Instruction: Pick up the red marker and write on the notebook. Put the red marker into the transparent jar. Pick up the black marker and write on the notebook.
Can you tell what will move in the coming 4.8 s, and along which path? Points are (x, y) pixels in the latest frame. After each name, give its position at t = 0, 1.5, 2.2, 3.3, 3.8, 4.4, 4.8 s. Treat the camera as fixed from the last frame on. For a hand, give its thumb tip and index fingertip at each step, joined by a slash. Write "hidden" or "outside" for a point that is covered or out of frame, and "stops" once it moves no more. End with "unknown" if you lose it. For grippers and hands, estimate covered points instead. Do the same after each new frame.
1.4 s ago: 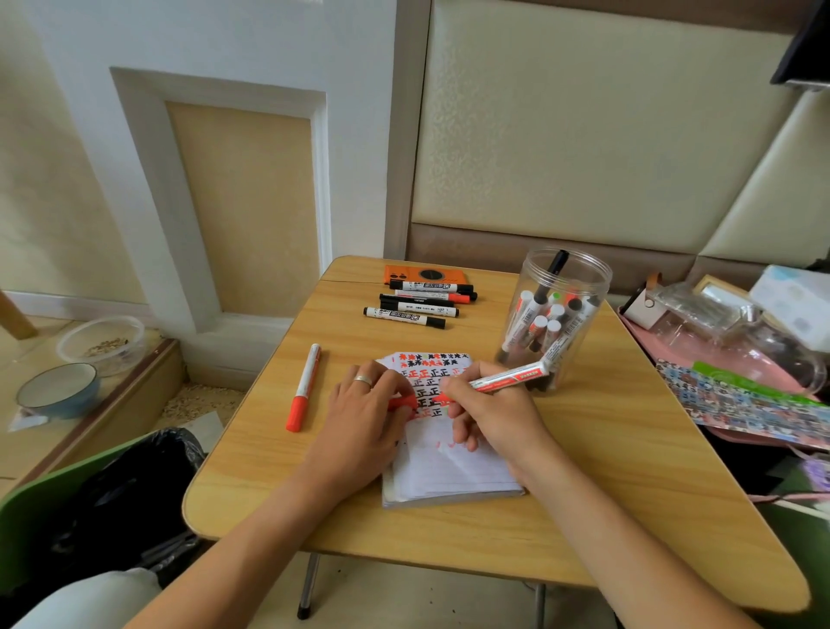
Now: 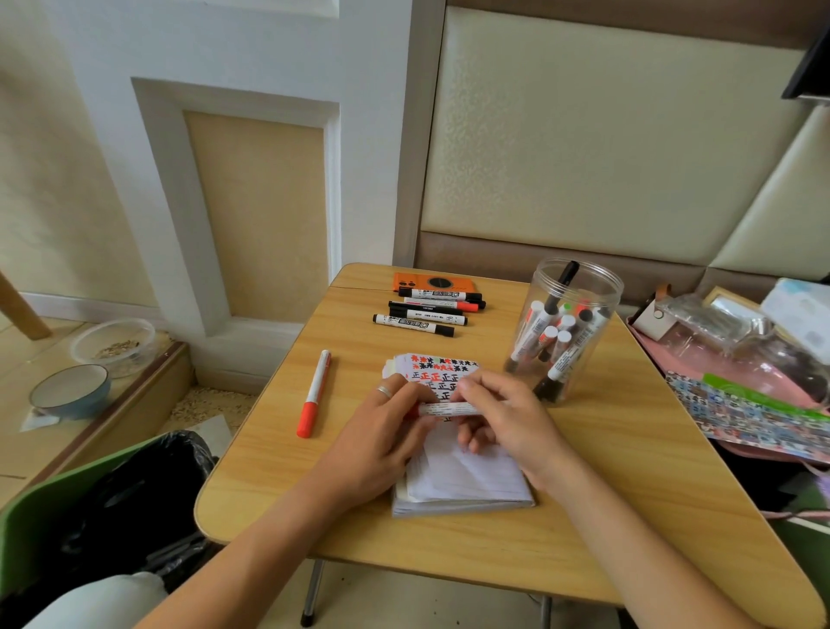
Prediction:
white marker with red cap: (445, 409) (548, 279) hidden hidden hidden hidden hidden
white marker with black cap: (414, 324) (414, 324) (414, 324) (414, 324) (410, 319) (411, 317) (443, 334)
left hand: (431, 415)/(435, 404) (427, 419)/(435, 398) (425, 414)/(433, 401) (417, 401)/(422, 388) (415, 401)/(421, 386) (418, 399)/(429, 379) (421, 376)/(418, 357)
right hand: (458, 384)/(455, 402) (579, 249)/(582, 243) (554, 269)/(559, 306) (441, 395)/(440, 377) (440, 329)/(432, 320) (430, 324)/(428, 315) (427, 353)/(433, 344)

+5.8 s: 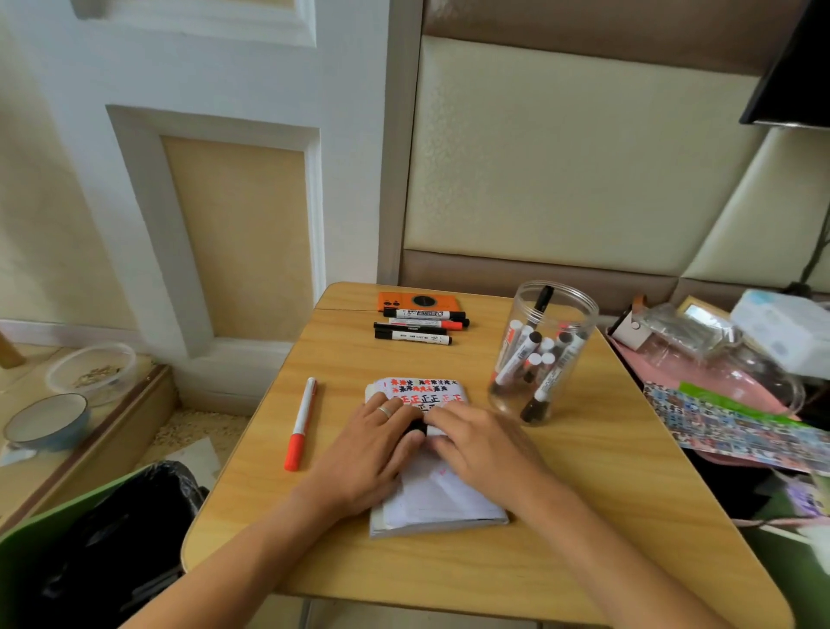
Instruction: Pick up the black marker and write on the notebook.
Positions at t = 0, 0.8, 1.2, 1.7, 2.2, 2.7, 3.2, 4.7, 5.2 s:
white marker with black cap: (437, 429) (439, 420) (439, 415) (495, 395) (514, 413) (502, 415) (506, 414) (501, 415) (513, 409)
left hand: (422, 425)/(422, 427) (415, 417)/(411, 438) (419, 424)/(410, 423) (427, 440)/(444, 409) (438, 466)/(445, 413) (437, 465)/(447, 419) (436, 466)/(447, 419) (437, 466)/(447, 419) (417, 454)/(417, 429)
right hand: (430, 435)/(426, 424) (407, 442)/(425, 433) (442, 413)/(451, 422) (483, 410)/(471, 382) (468, 421)/(476, 428) (463, 422)/(471, 428) (466, 421)/(475, 427) (463, 428)/(471, 433) (470, 421)/(478, 426)

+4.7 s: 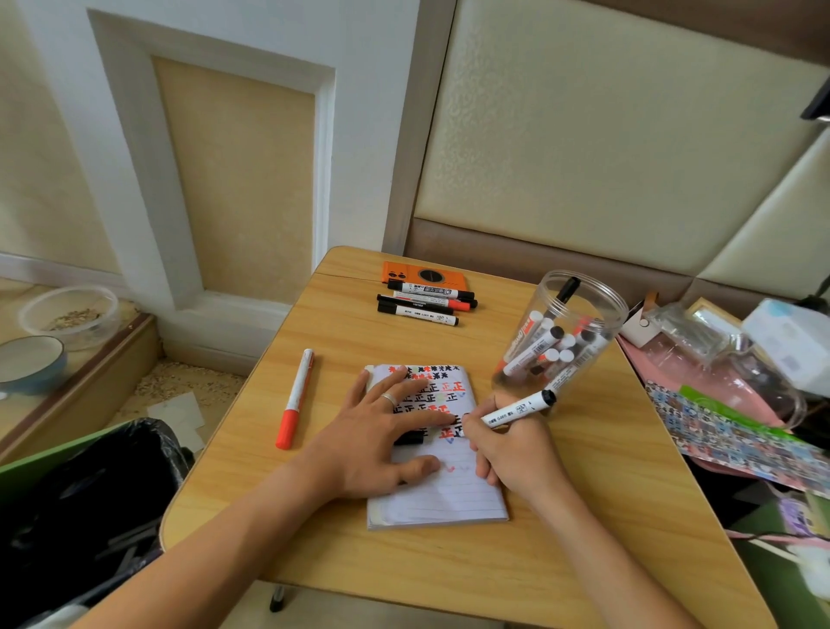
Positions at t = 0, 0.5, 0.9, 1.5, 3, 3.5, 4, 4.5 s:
white marker with black cap: (511, 411) (525, 407) (505, 412) (468, 410) (439, 406) (595, 237) (590, 265) hidden
left hand: (438, 458)/(450, 408) (418, 444)/(418, 416) (415, 418)/(417, 412) (418, 423)/(423, 417) (424, 410)/(417, 409) (418, 406)/(418, 390) (414, 411)/(418, 400) (409, 412)/(416, 401)
right hand: (466, 418)/(475, 425) (475, 412)/(483, 418) (451, 405)/(462, 416) (479, 380)/(442, 404) (448, 403)/(451, 398) (626, 202)/(634, 182) (608, 225)/(617, 224) (572, 280)/(576, 317)

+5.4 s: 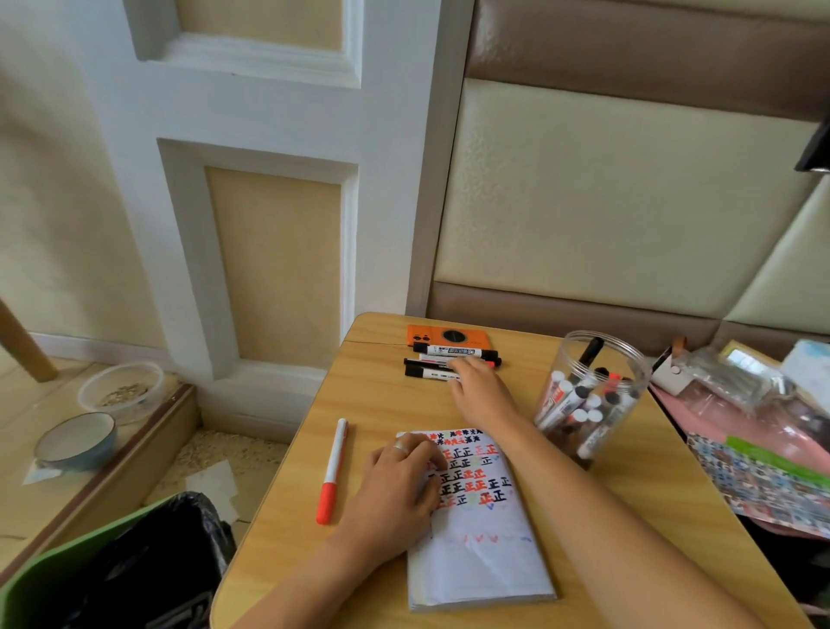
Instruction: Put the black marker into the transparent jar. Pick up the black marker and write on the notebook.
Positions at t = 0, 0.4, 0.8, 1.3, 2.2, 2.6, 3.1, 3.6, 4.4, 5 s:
white marker with black cap: (438, 374) (448, 394) (468, 471) (466, 487) (519, 470) (552, 460) (569, 475) stops
left hand: (437, 475)/(447, 464) (439, 476)/(440, 446) (450, 469)/(453, 468) (455, 475)/(445, 490) (453, 501)/(458, 470) (480, 532)/(485, 464) (485, 536)/(482, 476) stops
right hand: (451, 378)/(449, 356) (451, 394)/(451, 388) (457, 473)/(455, 462) (454, 492)/(460, 483) (513, 459)/(508, 455) (512, 455)/(514, 452) (513, 472)/(531, 482) (510, 477)/(528, 486) stops

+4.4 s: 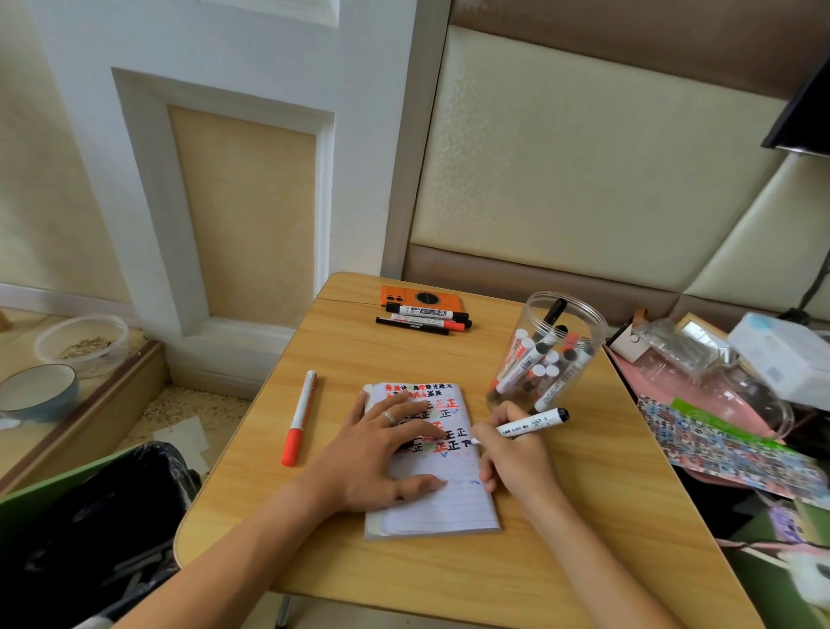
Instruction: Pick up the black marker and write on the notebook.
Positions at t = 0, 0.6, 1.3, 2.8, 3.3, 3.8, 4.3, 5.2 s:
white marker with black cap: (523, 425) (519, 426) (523, 422) (443, 428) (436, 440) (435, 439) (531, 310) hidden
left hand: (441, 479)/(443, 426) (440, 479)/(443, 427) (440, 478)/(444, 428) (412, 432)/(417, 425) (415, 437)/(415, 438) (414, 438)/(414, 440) (419, 428)/(422, 419) (415, 422)/(421, 418)
right hand: (477, 430)/(489, 435) (473, 430)/(488, 435) (479, 429)/(488, 434) (466, 402)/(466, 410) (419, 442)/(434, 437) (419, 440)/(433, 435) (543, 286)/(560, 270) (543, 300)/(534, 324)

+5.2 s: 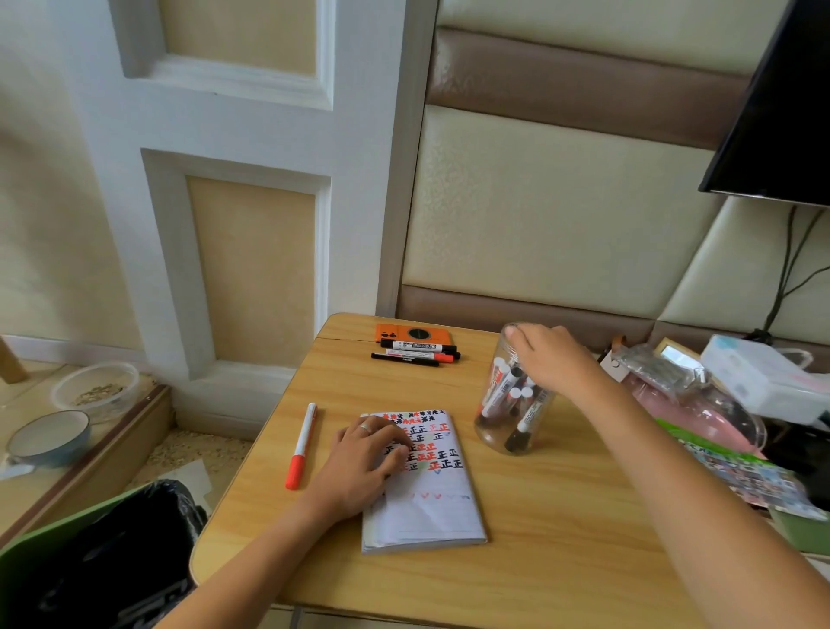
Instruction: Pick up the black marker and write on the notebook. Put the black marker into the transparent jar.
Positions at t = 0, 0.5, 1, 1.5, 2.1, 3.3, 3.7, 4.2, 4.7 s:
white marker with black cap: hidden hidden hidden (399, 355) (390, 390) (426, 444) (423, 454) (418, 453) (448, 431)
bunch of black and red markers: (418, 353) (418, 353) (406, 350) (409, 362) (398, 395) (408, 394) stops
right hand: (513, 329)/(509, 351) (467, 321)/(463, 318) (416, 367)/(419, 331) (404, 367)/(411, 348) (401, 403)/(405, 387) (440, 431)/(445, 438) (415, 456)/(422, 449) (403, 454)/(416, 454) (446, 438)/(441, 425)

